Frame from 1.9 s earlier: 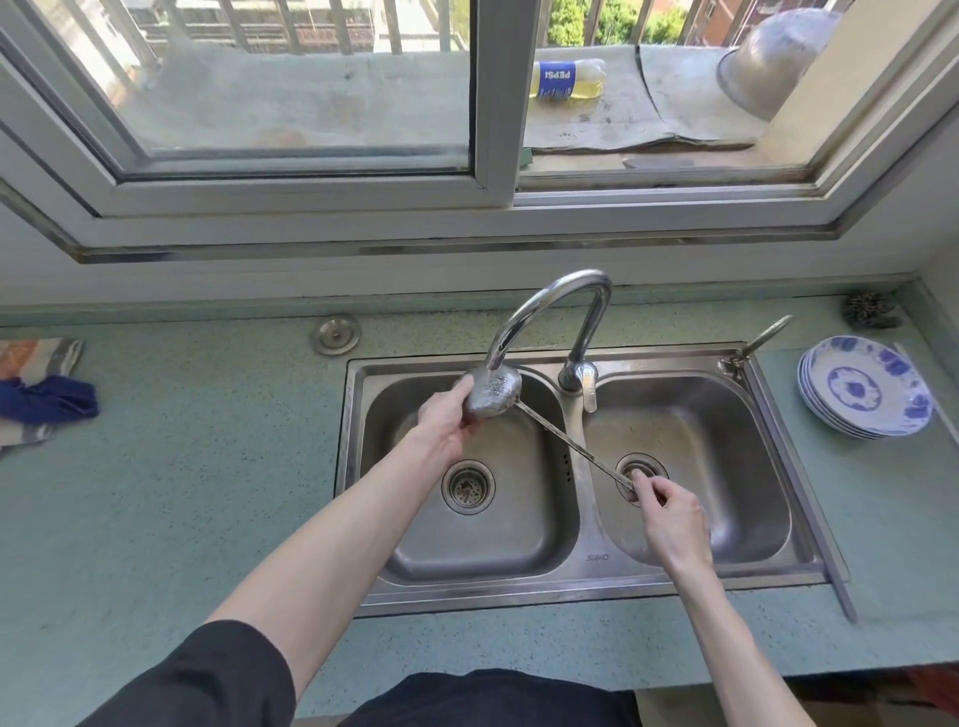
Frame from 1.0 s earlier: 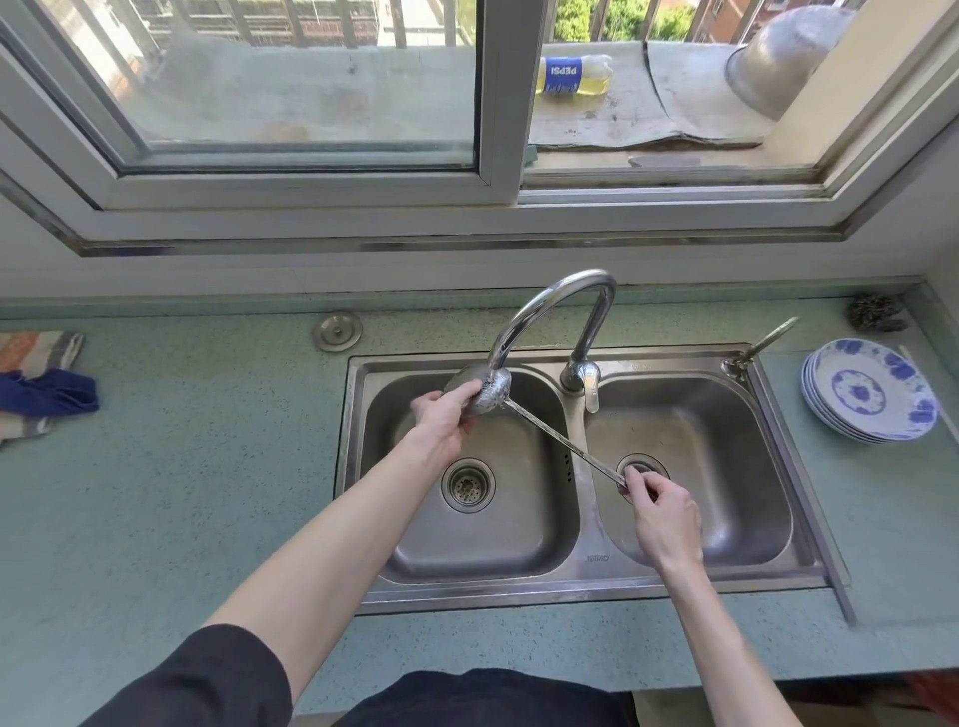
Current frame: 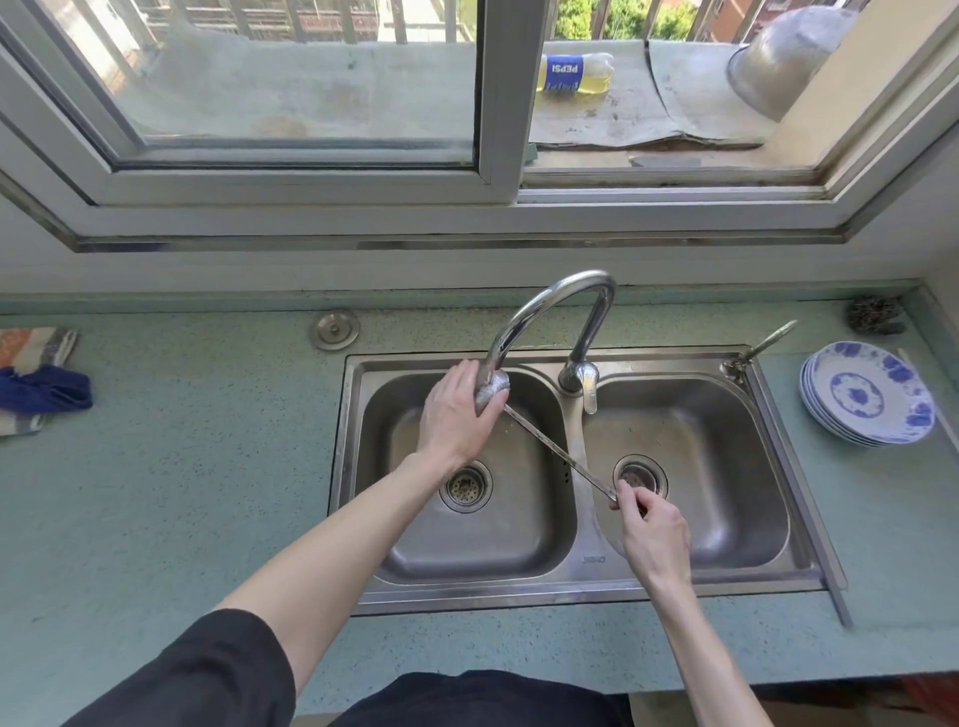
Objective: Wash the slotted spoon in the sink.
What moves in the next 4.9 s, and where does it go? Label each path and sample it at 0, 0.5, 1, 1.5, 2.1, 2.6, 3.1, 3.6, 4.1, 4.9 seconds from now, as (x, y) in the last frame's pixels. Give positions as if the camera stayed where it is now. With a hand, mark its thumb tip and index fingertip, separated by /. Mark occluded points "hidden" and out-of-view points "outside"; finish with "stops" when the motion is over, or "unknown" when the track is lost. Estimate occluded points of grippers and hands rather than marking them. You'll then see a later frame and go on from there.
steel slotted spoon (spatula): (527, 424) (528, 422) (518, 420) (500, 383) (460, 365) (458, 349) (471, 354) (473, 359) (484, 383) (478, 377)
left hand: (503, 389)/(475, 370) (495, 382)/(453, 373) (462, 386)/(425, 402) (509, 406)/(510, 399) (517, 417)/(510, 411) (499, 393)/(497, 392) (526, 416)/(522, 412) (509, 387)/(512, 393) (469, 368)/(476, 374) (491, 386)/(487, 386)
right hand: (624, 482)/(613, 512) (626, 483)/(615, 509) (611, 478)/(600, 507) (589, 448)/(580, 475) (539, 434)/(528, 435) (527, 417)/(516, 442) (535, 422)/(523, 448) (543, 432)/(534, 457) (569, 455)/(557, 483) (558, 457)/(544, 480)

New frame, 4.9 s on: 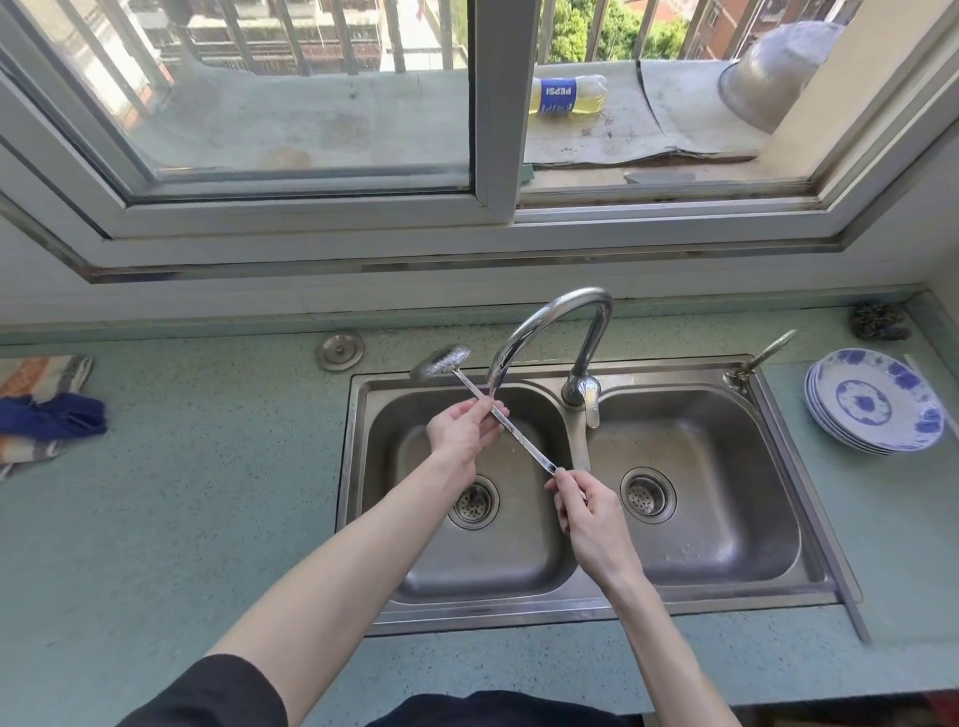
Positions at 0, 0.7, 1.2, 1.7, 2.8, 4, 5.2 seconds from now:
steel slotted spoon (spatula): (479, 394) (455, 360) (467, 348) (460, 382) (514, 416) (553, 442) (517, 439)
left hand: (493, 403)/(489, 402) (516, 418)/(505, 413) (511, 412)/(509, 414) (489, 394)/(498, 400) (506, 407)/(512, 411) (492, 428)/(508, 442) (516, 435)/(517, 436)
right hand: (560, 472)/(547, 495) (526, 424)/(513, 447) (518, 410)/(507, 444) (531, 444)/(524, 449) (590, 492)/(583, 521) (661, 480)/(676, 526) (608, 479)/(617, 521)

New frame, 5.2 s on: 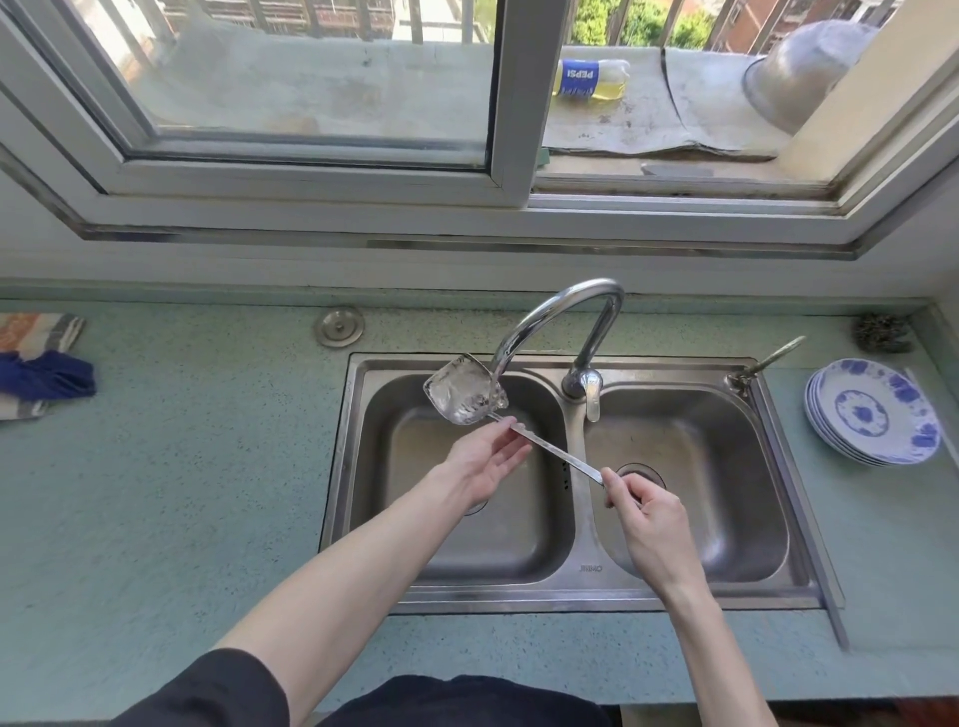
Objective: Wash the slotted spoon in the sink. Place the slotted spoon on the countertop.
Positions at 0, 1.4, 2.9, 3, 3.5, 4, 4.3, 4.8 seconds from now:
steel slotted spoon (spatula): (517, 429) (476, 376) (484, 458) (483, 460) (486, 474) (489, 480) (460, 503) (202, 709)
left hand: (515, 425)/(516, 425) (473, 375)/(474, 370) (480, 453)/(479, 450) (482, 457)/(480, 453) (486, 470)/(483, 465) (500, 475)/(492, 483) (473, 498)/(468, 503) (243, 681)/(260, 672)
right hand: (607, 474)/(613, 517) (560, 471)/(550, 472) (571, 438)/(588, 405) (557, 438)/(578, 411) (566, 439)/(569, 427) (561, 531)/(557, 563) (549, 553)/(542, 581) outside

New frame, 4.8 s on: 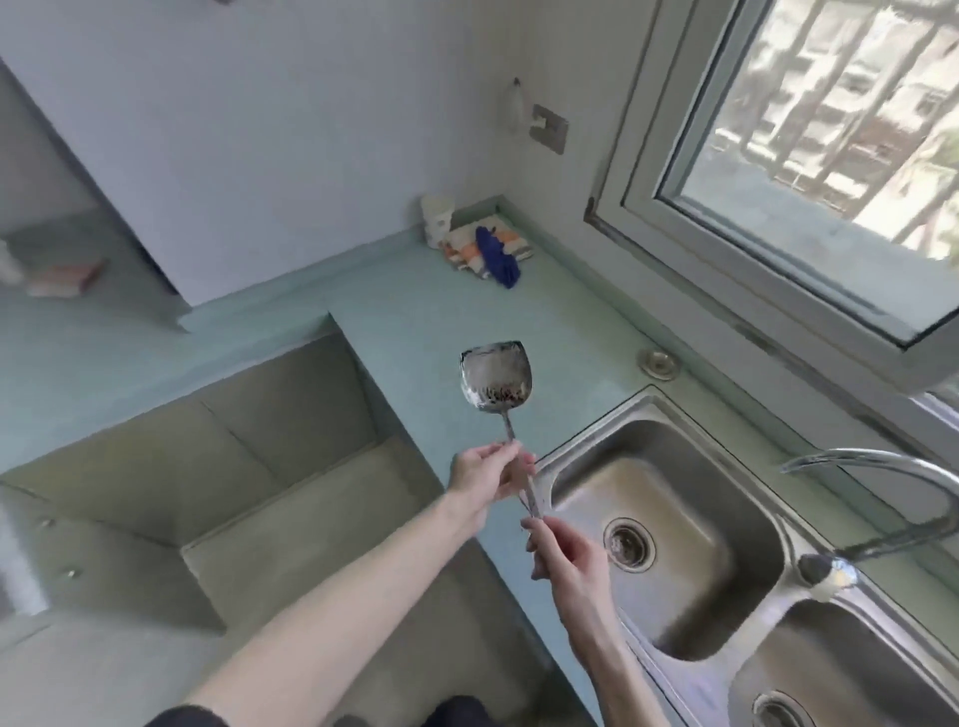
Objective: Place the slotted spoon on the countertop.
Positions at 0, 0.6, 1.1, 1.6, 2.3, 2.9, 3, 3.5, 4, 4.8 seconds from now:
steel slotted spoon (spatula): (511, 433) (200, 440) outside outside outside outside outside outside outside outside
left hand: (521, 447)/(527, 454) (216, 451)/(230, 452) outside outside outside outside outside outside outside outside
right hand: (533, 526)/(520, 533) (226, 521)/(210, 545) (28, 552)/(19, 572) outside outside outside outside outside outside outside

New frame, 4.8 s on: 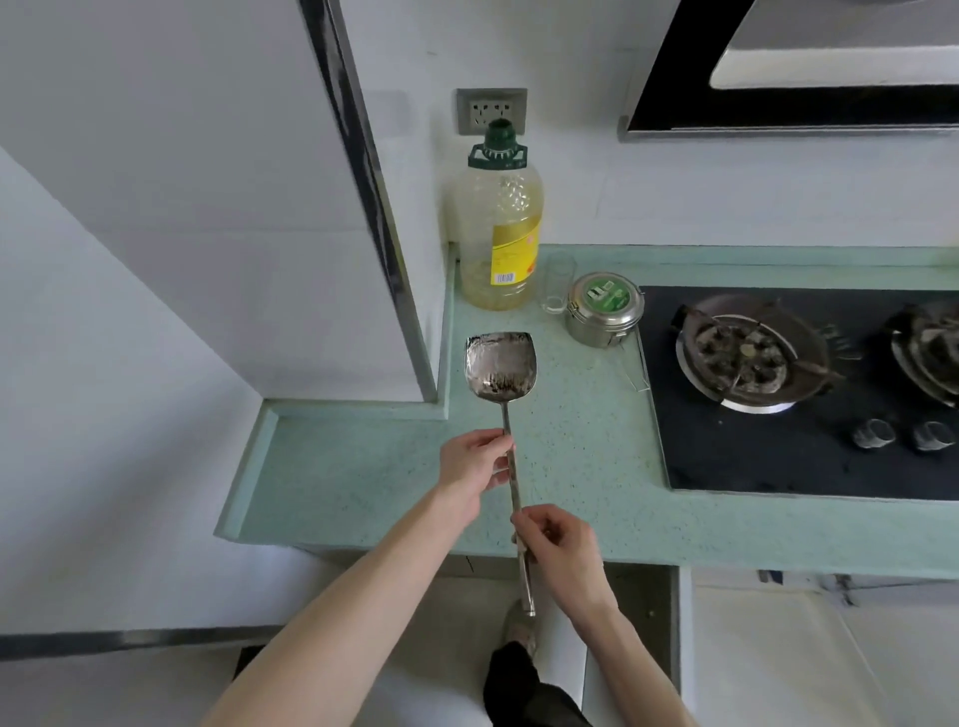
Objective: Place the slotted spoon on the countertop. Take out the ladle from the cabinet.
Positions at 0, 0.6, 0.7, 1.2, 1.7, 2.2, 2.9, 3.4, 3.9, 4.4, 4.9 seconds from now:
steel slotted spoon (spatula): (508, 435) (513, 393) (514, 391) (508, 391) (493, 395) stops
left hand: (514, 444)/(514, 440) (516, 402)/(513, 399) (517, 400)/(515, 395) (511, 397)/(509, 391) (495, 400)/(490, 394) (488, 399)/(482, 394) (486, 407)/(475, 404) (502, 410)/(489, 380) (625, 503)/(615, 452) outside/(938, 700) outside
right hand: (517, 517)/(512, 529) (515, 455)/(516, 458) (516, 453)/(516, 454) (511, 445)/(511, 445) (496, 451)/(494, 450) (490, 451)/(490, 451) (495, 446)/(497, 456) (536, 424)/(557, 393) (707, 548)/(772, 518) outside outside

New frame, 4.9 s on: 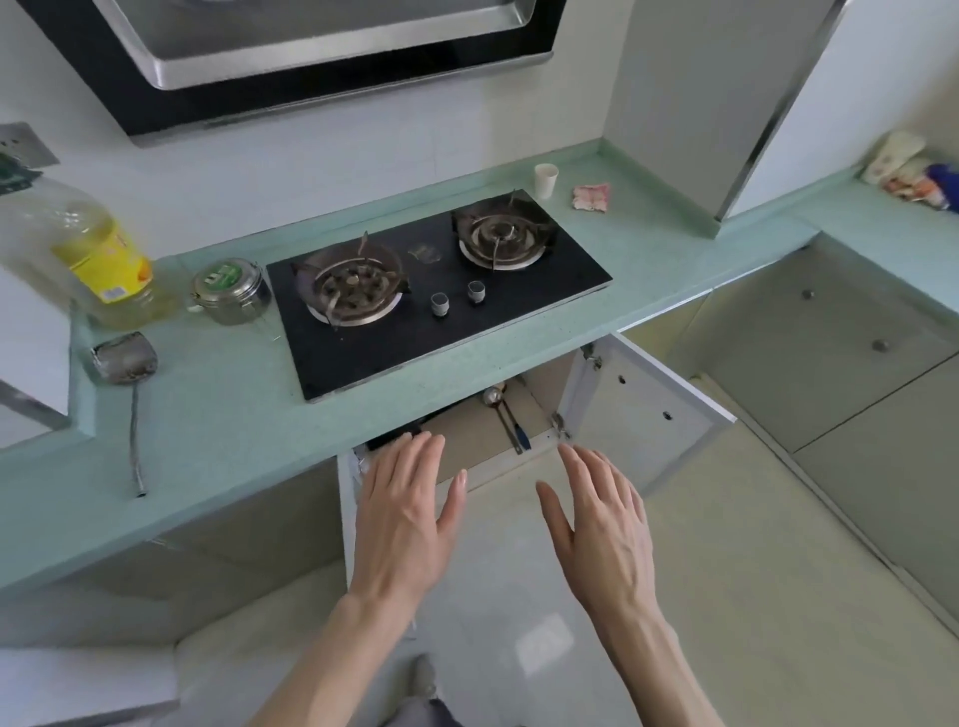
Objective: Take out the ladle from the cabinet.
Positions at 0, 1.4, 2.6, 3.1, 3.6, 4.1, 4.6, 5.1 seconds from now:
steel ladle: (501, 415) (501, 415) (501, 415) (500, 416) (500, 419) (497, 422) (506, 432) (536, 432)
left hand: (456, 473)/(434, 443) (523, 430)/(512, 426) (506, 449)/(500, 447) (514, 442)/(510, 446) (509, 449)/(506, 447) (507, 455)/(504, 452) (525, 478)/(521, 474) (556, 472)/(561, 482)
right hand: (551, 485)/(570, 450) (550, 424)/(551, 411) (506, 432)/(509, 427) (509, 428)/(512, 430) (505, 431)/(506, 429) (498, 436)/(503, 436) (509, 454)/(511, 453) (543, 461)/(544, 464)

